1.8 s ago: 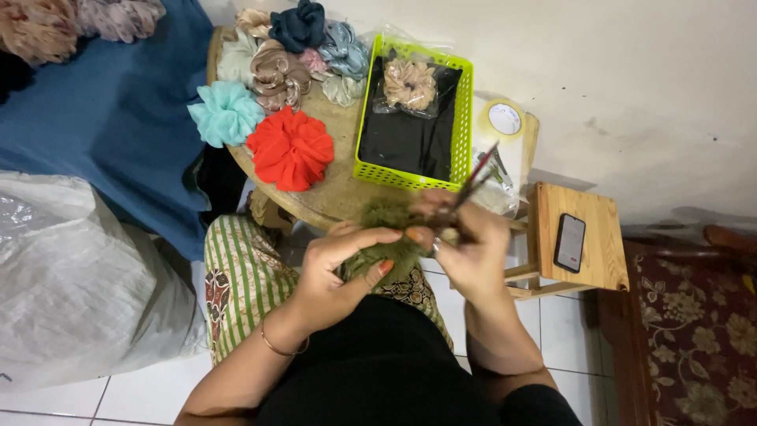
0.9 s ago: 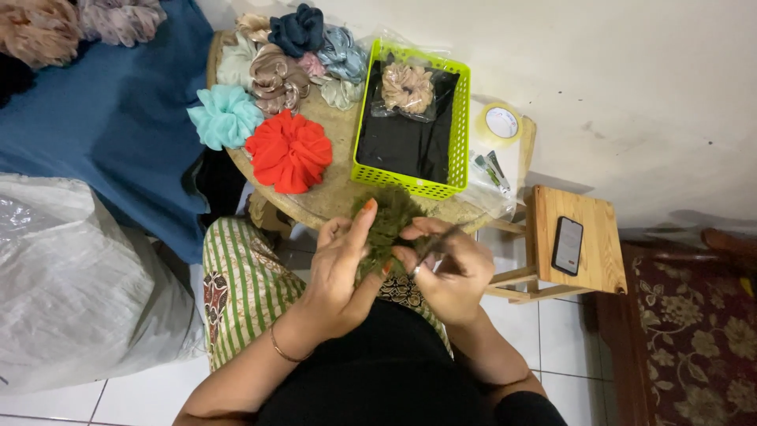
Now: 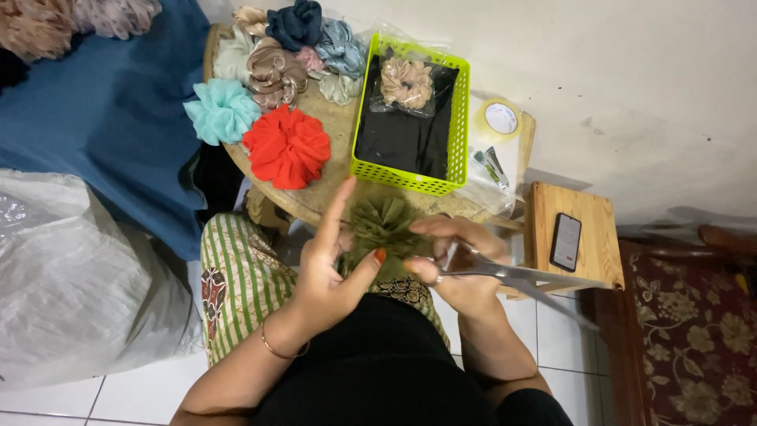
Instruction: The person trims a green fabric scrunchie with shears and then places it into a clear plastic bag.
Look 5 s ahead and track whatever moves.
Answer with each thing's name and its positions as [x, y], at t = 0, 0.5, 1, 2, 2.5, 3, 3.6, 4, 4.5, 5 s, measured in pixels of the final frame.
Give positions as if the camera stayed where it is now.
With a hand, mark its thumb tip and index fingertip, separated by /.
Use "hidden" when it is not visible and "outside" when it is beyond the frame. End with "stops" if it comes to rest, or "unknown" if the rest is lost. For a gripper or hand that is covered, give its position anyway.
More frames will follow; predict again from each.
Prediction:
olive green fabric scrunchie: [383, 233] [381, 240] [372, 247] [374, 236] [371, 238] [376, 241] [377, 243] [381, 240] [380, 241] [381, 232]
metal shears: [503, 272] [468, 205] [391, 239] [455, 254] [415, 252] [418, 245] [420, 244] [424, 247] [506, 224] [510, 233]
left hand: [384, 255]/[353, 176] [380, 255]/[365, 186] [385, 258]/[369, 174] [366, 250]/[369, 214] [367, 246]/[365, 204] [370, 249]/[370, 207] [374, 246]/[372, 205] [370, 249]/[368, 210] [352, 234]/[360, 195] [372, 254]/[351, 196]
right hand: [405, 259]/[431, 231] [405, 223]/[426, 211] [389, 238]/[387, 220] [434, 263]/[444, 257] [399, 258]/[424, 234] [424, 247]/[426, 223] [425, 241]/[424, 229] [393, 263]/[421, 229] [428, 251]/[446, 214] [431, 242]/[452, 209]

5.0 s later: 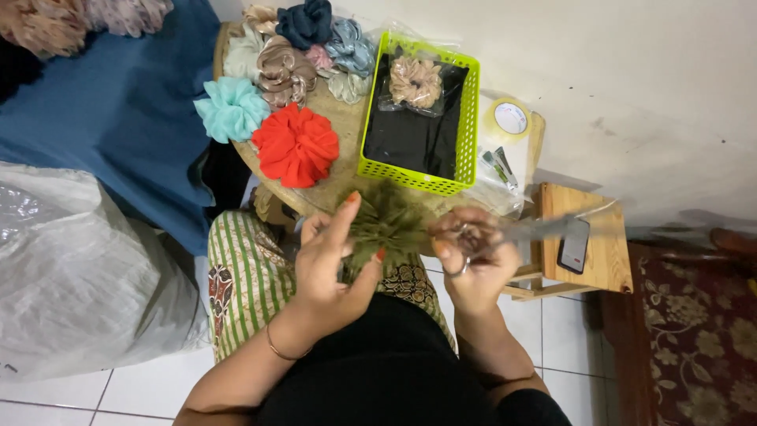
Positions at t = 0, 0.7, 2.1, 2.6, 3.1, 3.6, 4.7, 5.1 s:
metal shears: [515, 233] [466, 228] [418, 238] [442, 241] [465, 230] [452, 255] [432, 232] [437, 199]
left hand: [377, 253]/[356, 194] [382, 255]/[363, 187] [374, 245]/[385, 209] [373, 245]/[380, 212] [373, 248]/[377, 205] [385, 256]/[372, 196] [380, 254]/[372, 186] [373, 260]/[395, 222]
right hand: [435, 241]/[457, 208] [390, 245]/[413, 210] [407, 254]/[415, 232] [404, 270]/[423, 246] [420, 265]/[435, 244] [409, 251]/[426, 229] [404, 236]/[412, 220] [395, 230]/[411, 206]

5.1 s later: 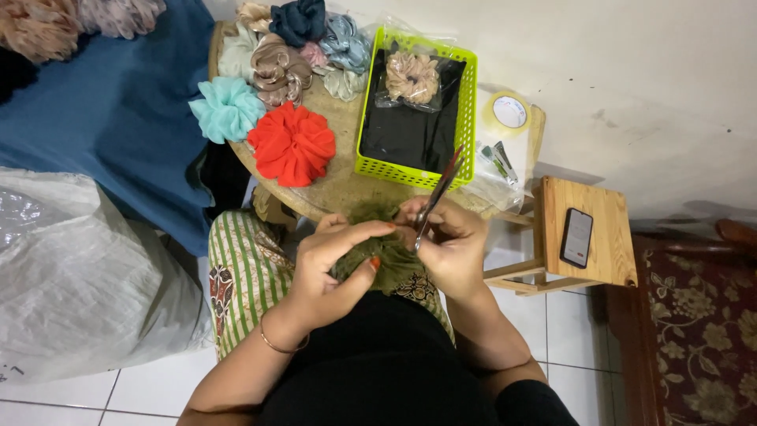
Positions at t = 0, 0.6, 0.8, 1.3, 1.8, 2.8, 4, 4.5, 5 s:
olive green fabric scrunchie: [378, 246] [374, 245] [378, 239] [360, 224] [292, 204] [305, 199] [311, 205] [309, 204] [338, 211]
metal shears: [434, 199] [411, 247] [432, 243] [436, 241] [403, 209] [391, 202] [396, 212] stops
left hand: [370, 262]/[390, 223] [372, 252]/[379, 214] [372, 256]/[366, 197] [349, 248]/[336, 179] [296, 227]/[240, 150] [296, 224]/[282, 168] [305, 230]/[293, 173] [304, 228]/[292, 174] [339, 237]/[332, 179]
right hand: [393, 230]/[408, 207] [402, 276]/[415, 235] [417, 255]/[425, 238] [422, 250]/[432, 235] [415, 231]/[418, 212] [409, 220]/[412, 213] [477, 210]/[476, 192] [471, 218]/[476, 191] [479, 204]/[484, 202]

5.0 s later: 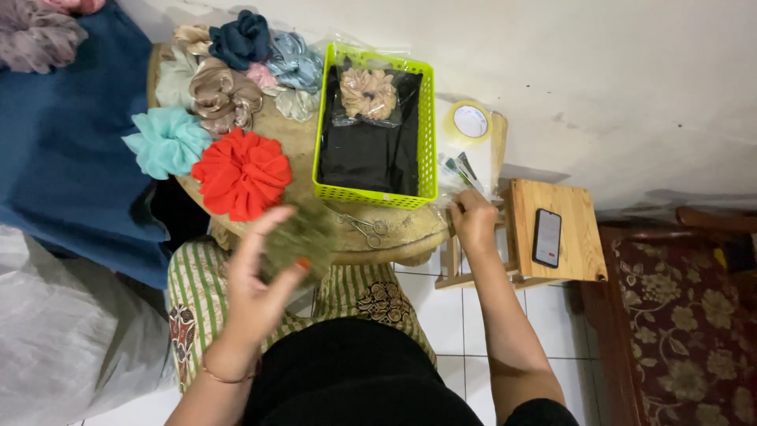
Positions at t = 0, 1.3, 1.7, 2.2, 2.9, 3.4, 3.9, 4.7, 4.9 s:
olive green fabric scrunchie: [299, 239] [356, 225] [367, 228] [349, 186] [418, 172] [393, 171] [419, 177] [401, 208] [406, 218]
clear plastic bag: [465, 187] [495, 185] [384, 133] [270, 132] [275, 86] [365, 118] [341, 196] [345, 229] [335, 226]
left hand: [303, 265]/[289, 208] [356, 238]/[373, 187] [341, 180]/[393, 179] [307, 142]/[348, 157] [254, 108]/[252, 116] [351, 144]/[361, 103] [326, 161]/[321, 163] [308, 207]/[322, 182] [318, 172]/[298, 193]
right hand: [449, 206]/[454, 203] [558, 83]/[543, 88] [438, 44]/outside [361, 215]/[361, 183] [442, 179]/[431, 145] [369, 141]/[366, 139] [396, 150]/[398, 119] [379, 177]/[377, 174] [381, 192]/[381, 189]

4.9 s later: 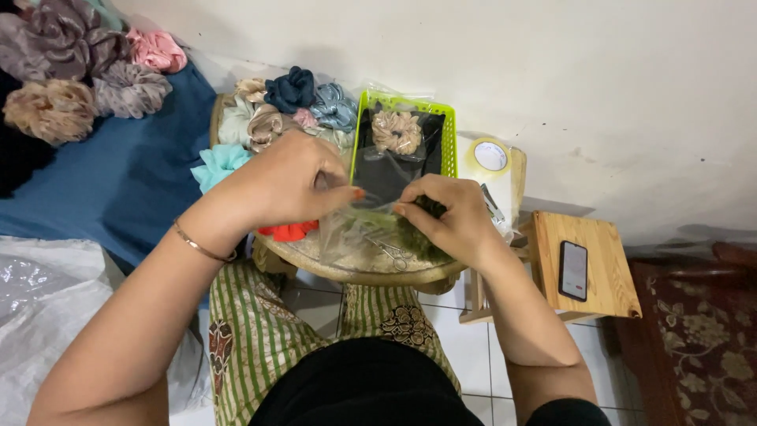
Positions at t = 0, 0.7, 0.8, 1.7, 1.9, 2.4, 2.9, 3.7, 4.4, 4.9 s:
olive green fabric scrunchie: [423, 228] [468, 180] [422, 182] [354, 251] [362, 244] [360, 237] [350, 228] [342, 208] [353, 249] [362, 239]
clear plastic bag: [361, 227] [373, 233] [381, 236] [358, 239] [362, 239] [350, 234] [360, 233] [336, 203] [358, 232] [375, 232]
left hand: [348, 183]/[331, 202] [362, 203]/[349, 212] [377, 206]/[361, 213] [367, 215]/[408, 181] [328, 196]/[315, 161] [346, 268]/[329, 202] [349, 262]/[343, 225] [360, 232]/[326, 184] [304, 234]/[330, 215] [336, 230]/[346, 222]
right hand: [402, 206]/[401, 202] [493, 189]/[499, 140] [440, 184]/[455, 152] [373, 234]/[351, 232] [386, 241]/[350, 212] [366, 269]/[346, 203] [368, 226]/[362, 193] [373, 256]/[355, 236] [379, 250]/[372, 244] [391, 246]/[402, 239]

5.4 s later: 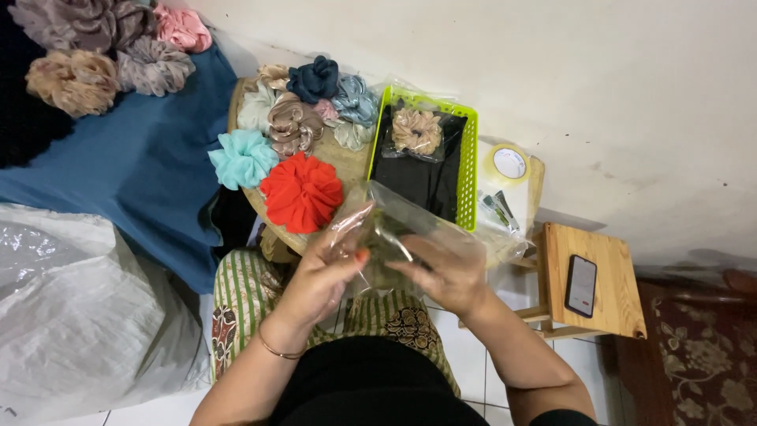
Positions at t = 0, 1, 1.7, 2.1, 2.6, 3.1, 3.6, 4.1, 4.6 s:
olive green fabric scrunchie: [381, 248] [379, 255] [370, 253] [364, 258] [377, 257] [374, 252] [378, 258] [381, 257] [368, 255]
clear plastic bag: [400, 239] [400, 252] [397, 258] [396, 258] [401, 256] [403, 257] [399, 257] [390, 251] [388, 249]
left hand: [374, 249]/[368, 197] [381, 254]/[380, 211] [372, 273]/[376, 215] [384, 275]/[378, 234] [360, 257]/[382, 241] [383, 276]/[384, 253] [364, 247]/[374, 247] [347, 233]/[372, 211] [375, 256]/[360, 213]
right hand: [386, 254]/[390, 245] [394, 275]/[392, 273] [376, 282]/[369, 260] [375, 283]/[361, 236] [386, 291]/[383, 265] [386, 287]/[357, 268] [375, 310]/[349, 286] [417, 290]/[400, 257] [373, 296]/[353, 260]

